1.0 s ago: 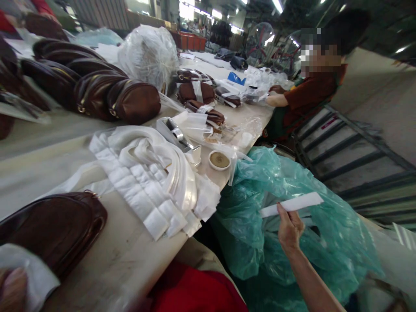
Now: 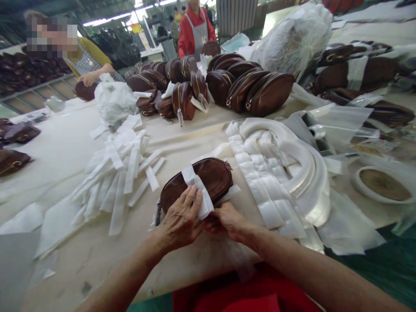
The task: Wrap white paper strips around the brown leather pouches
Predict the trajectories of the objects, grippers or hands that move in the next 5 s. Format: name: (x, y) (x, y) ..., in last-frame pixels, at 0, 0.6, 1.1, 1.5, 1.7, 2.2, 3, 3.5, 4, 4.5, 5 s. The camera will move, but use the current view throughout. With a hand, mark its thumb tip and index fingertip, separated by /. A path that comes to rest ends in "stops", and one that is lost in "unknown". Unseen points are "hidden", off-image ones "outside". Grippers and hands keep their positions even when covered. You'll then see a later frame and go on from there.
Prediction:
long white paper strip: (229, 238) (226, 235) (225, 233) (228, 229) (230, 230) (212, 230) (212, 230) (212, 230) (221, 238) (214, 238) (203, 237)
left hand: (202, 217)/(202, 193) (202, 213)/(199, 189) (195, 205)/(200, 189) (196, 208)/(200, 191) (196, 209)/(200, 192) (196, 208)/(199, 193) (200, 211)/(204, 199) (208, 207)/(204, 200) (206, 207)/(204, 199) stops
right hand: (205, 214)/(206, 218) (204, 210)/(207, 217) (206, 207)/(210, 215) (218, 195)/(223, 196) (224, 203)/(226, 204) (214, 204)/(196, 202) (212, 206)/(201, 198) (207, 203)/(201, 198) (236, 227)/(219, 227) (235, 249)/(222, 250) (223, 246)/(215, 247)

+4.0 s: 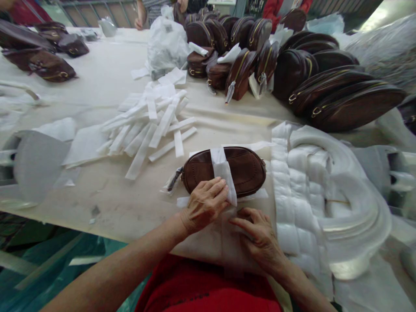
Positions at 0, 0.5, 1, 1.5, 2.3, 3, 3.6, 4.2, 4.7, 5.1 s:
long white paper strip: (231, 234) (233, 236) (232, 236) (221, 177) (216, 159) (219, 161) (233, 168) (231, 172) (235, 174) (227, 172)
left hand: (229, 199)/(229, 190) (227, 199)/(231, 193) (227, 200)/(230, 193) (219, 212)/(229, 196) (225, 179)/(227, 177) (230, 183)/(228, 173) (225, 180)/(239, 162) (225, 181)/(228, 170) (229, 179)/(231, 171) (223, 183)/(228, 170)
right hand: (248, 231)/(231, 222) (252, 259)/(234, 250) (256, 260)/(237, 250) (234, 165)/(224, 171) (220, 159)/(220, 165) (221, 150)/(222, 153) outside outside outside unknown

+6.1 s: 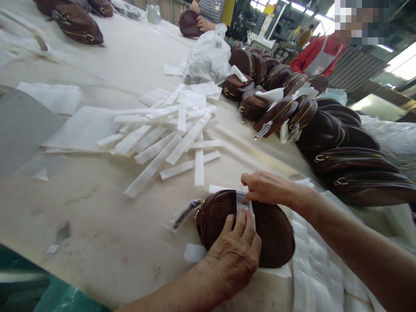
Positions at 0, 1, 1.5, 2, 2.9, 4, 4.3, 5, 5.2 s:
brown leather pouch: (245, 229) (246, 228) (263, 264) outside hidden hidden hidden hidden hidden
brown leather pouch: (374, 189) (374, 189) (374, 189) (374, 189) (359, 190) (281, 303) (266, 273) (260, 268) (258, 269)
long white paper strip: (247, 212) (249, 217) (266, 250) outside hidden hidden hidden hidden hidden
left hand: (254, 245)/(253, 230) (251, 244)/(254, 225) (263, 274)/(269, 269) unknown
right hand: (245, 198)/(244, 194) (245, 189)/(245, 190) (262, 232)/(271, 229) outside (405, 198)/(388, 190) outside outside/(308, 298) (301, 283)/(289, 260) (308, 297)/(295, 276)

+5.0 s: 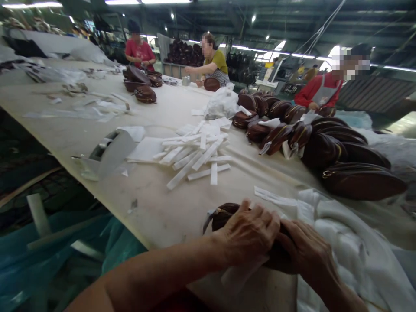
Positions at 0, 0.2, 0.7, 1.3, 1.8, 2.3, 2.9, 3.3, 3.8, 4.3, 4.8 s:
brown leather pouch: (257, 237) (254, 238) (242, 228) (240, 226) (238, 224) (240, 228) (238, 225) (236, 224) (243, 230) (240, 224) (238, 225)
short white paper strip: (214, 173) (214, 173) (214, 173) (220, 171) (253, 173) (227, 198) (234, 206) (232, 207) (243, 223) stops
left hand: (272, 245)/(276, 212) (273, 239)/(273, 226) (249, 221)/(249, 218) (248, 221)/(247, 219) (246, 223)/(252, 217) (245, 231)/(254, 224) (245, 230)/(250, 222) (248, 232)/(255, 216) (250, 235)/(255, 230) (246, 229)/(249, 230) (242, 233)/(251, 229)
right hand: (278, 233)/(272, 222) (278, 235)/(274, 230) (248, 196)/(245, 199) (227, 182)/(221, 182) (259, 182)/(259, 179) (234, 196)/(230, 198) (267, 220)/(257, 218) (268, 229)/(257, 211) (270, 208)/(257, 204) (231, 173)/(232, 159) (284, 202)/(282, 196)

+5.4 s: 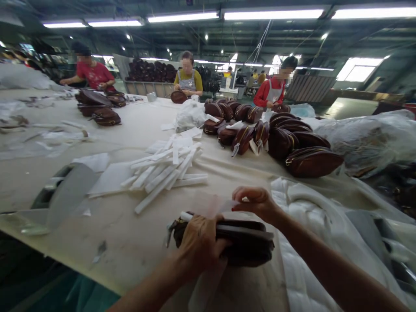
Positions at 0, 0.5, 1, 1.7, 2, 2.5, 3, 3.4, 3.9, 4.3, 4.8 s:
brown leather pouch: (224, 240) (224, 253) (242, 224) (237, 237) (236, 230) (237, 228) (237, 228) (236, 228) (235, 226) (235, 226) (236, 223)
short white paper strip: (221, 226) (226, 240) hidden hidden hidden hidden hidden hidden hidden hidden hidden
long white paper strip: (218, 205) (223, 250) (257, 164) (250, 206) (238, 193) (234, 194) (237, 190) (238, 200) (232, 216) (231, 217) (235, 217)
left hand: (225, 233)/(223, 212) (219, 240)/(232, 230) (227, 191)/(222, 186) (240, 210)/(240, 203) (238, 206)/(233, 197) (237, 208)/(233, 199) (240, 209)/(233, 205) (237, 207)/(232, 204) (234, 203)/(232, 202) (226, 203)/(233, 201) (225, 240)/(238, 225)
right hand: (236, 204)/(240, 201) (226, 225)/(223, 223) (227, 260)/(225, 265) (259, 220)/(257, 205) (237, 194)/(239, 201) (235, 190)/(236, 196) (240, 186)/(237, 189) (243, 201)/(235, 202) (241, 232)/(229, 228) (249, 248)/(232, 228) (260, 248)/(233, 233)

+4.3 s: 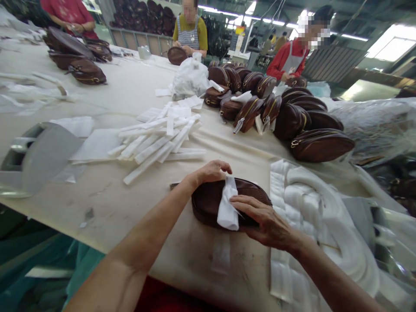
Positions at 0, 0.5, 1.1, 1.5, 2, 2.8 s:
left hand: (225, 180)/(232, 179) (219, 216)/(236, 203) (223, 210)/(235, 204) (227, 223)/(231, 219) (223, 224)/(234, 218) (236, 227)/(242, 225)
right hand: (243, 224)/(228, 205) (255, 226)/(229, 210) (252, 223)/(234, 205) (246, 222)/(231, 213) (243, 228)/(233, 210) (241, 231)/(236, 208)

